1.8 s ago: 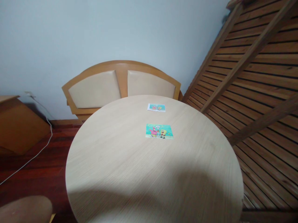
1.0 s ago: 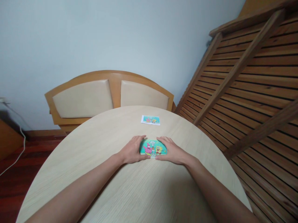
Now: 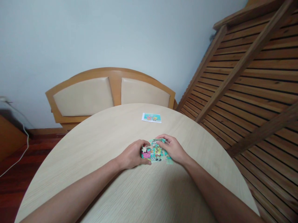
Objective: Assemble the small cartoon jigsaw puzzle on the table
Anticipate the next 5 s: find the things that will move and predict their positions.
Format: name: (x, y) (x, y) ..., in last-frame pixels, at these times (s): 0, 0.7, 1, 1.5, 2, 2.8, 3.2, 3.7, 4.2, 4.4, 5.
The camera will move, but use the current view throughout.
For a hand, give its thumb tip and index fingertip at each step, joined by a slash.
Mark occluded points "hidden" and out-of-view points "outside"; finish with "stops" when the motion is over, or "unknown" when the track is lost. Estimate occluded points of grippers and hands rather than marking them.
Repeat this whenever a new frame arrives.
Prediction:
small cartoon jigsaw puzzle pieces: (155, 152) (150, 149) (153, 151) (152, 148) (154, 150) (151, 151) (150, 155) (153, 154) (152, 156) stops
left hand: (150, 164)/(150, 145) (147, 155)/(149, 146) (146, 156)/(148, 147) (145, 148)/(148, 148) (146, 152)/(149, 148) (139, 158)/(140, 143) (139, 154)/(146, 150) (148, 160)/(152, 151) (149, 159)/(153, 147) (147, 152)/(150, 148) (144, 156)/(149, 151)
right hand: (156, 142)/(155, 140) (152, 154)/(149, 146) (155, 145)/(153, 140) (151, 150)/(148, 146) (154, 155)/(152, 143) (161, 162)/(161, 145) (157, 161)/(149, 150) (157, 160)/(159, 153) (151, 153)/(150, 148) (151, 148)/(149, 148) (149, 164)/(148, 153)

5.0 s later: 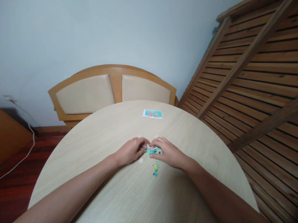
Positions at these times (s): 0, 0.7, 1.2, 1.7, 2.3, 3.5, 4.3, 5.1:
left hand: (146, 150)/(150, 145) (146, 150)/(149, 143) (146, 149)/(150, 145) (140, 148)/(143, 138) (140, 146)/(143, 145) (142, 141)/(144, 140) (151, 153)/(153, 146) (147, 148)/(147, 140)
right hand: (150, 157)/(149, 148) (152, 148)/(150, 141) (151, 149)/(151, 148) (154, 144)/(149, 142) (149, 159)/(147, 143) (159, 137)/(153, 135) (160, 142)/(155, 142) (161, 150)/(158, 143)

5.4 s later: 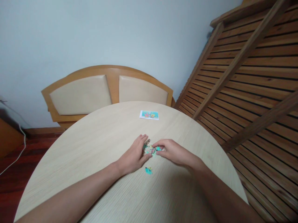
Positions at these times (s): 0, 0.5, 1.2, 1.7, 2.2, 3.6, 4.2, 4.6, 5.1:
small cartoon jigsaw puzzle pieces: (151, 151) (139, 152) (117, 131) (118, 131) (109, 127) (113, 128) (115, 125) (123, 130) (149, 144)
left hand: (151, 155)/(149, 139) (127, 127)/(134, 127) (111, 121)/(112, 122) (113, 119)/(118, 120) unknown
right hand: (156, 152)/(152, 148) (138, 176)/(142, 137) (117, 122)/(118, 120) (125, 163)/(137, 136) (110, 134)/(113, 119) unknown

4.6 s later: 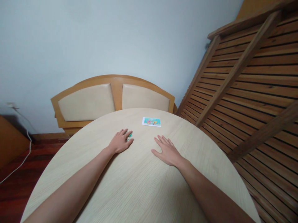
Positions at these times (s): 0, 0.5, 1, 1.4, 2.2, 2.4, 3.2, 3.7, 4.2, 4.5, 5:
small cartoon jigsaw puzzle pieces: (126, 137) (151, 152) (147, 155) (148, 155) (148, 155) (148, 156) (149, 156) (147, 156) (147, 156) (147, 155) (149, 155)
left hand: (133, 139)/(132, 132) (153, 156)/(153, 142) (145, 157)/(146, 154) (146, 153)/(145, 155) (145, 151)/(146, 150) (146, 153)/(147, 149) (145, 154)/(146, 154) (145, 150)/(145, 151) (136, 146)/(137, 147) (136, 147)/(137, 148) (143, 154)/(144, 151)
right hand: (152, 151)/(155, 138) (158, 147)/(153, 144) (153, 153)/(149, 150) (155, 150)/(152, 149) (156, 147)/(154, 148) (154, 150)/(151, 150) (160, 150)/(158, 149) (155, 151)/(153, 150) (158, 157)/(155, 152) (159, 158)/(156, 153) (161, 157)/(160, 159)

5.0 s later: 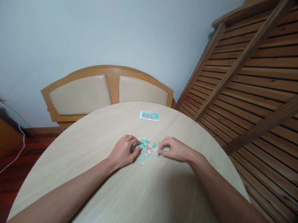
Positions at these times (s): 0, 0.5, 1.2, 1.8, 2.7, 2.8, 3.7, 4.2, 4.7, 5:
left hand: (140, 148)/(141, 146) (139, 151)/(140, 149) (136, 146)/(138, 146) (131, 138)/(132, 138) (135, 144)/(135, 144) (136, 147)/(135, 148) (130, 142)/(132, 143) (135, 150)/(135, 148) (132, 143)/(133, 145) (133, 143)/(133, 144)
right hand: (159, 151)/(158, 153) (156, 149)/(155, 149) (151, 147)/(150, 144) (153, 147)/(154, 147) (159, 143)/(156, 141) (160, 142)/(158, 141) (158, 143)/(156, 142) (156, 144)/(157, 144) (158, 139)/(159, 140) (154, 140)/(153, 140)

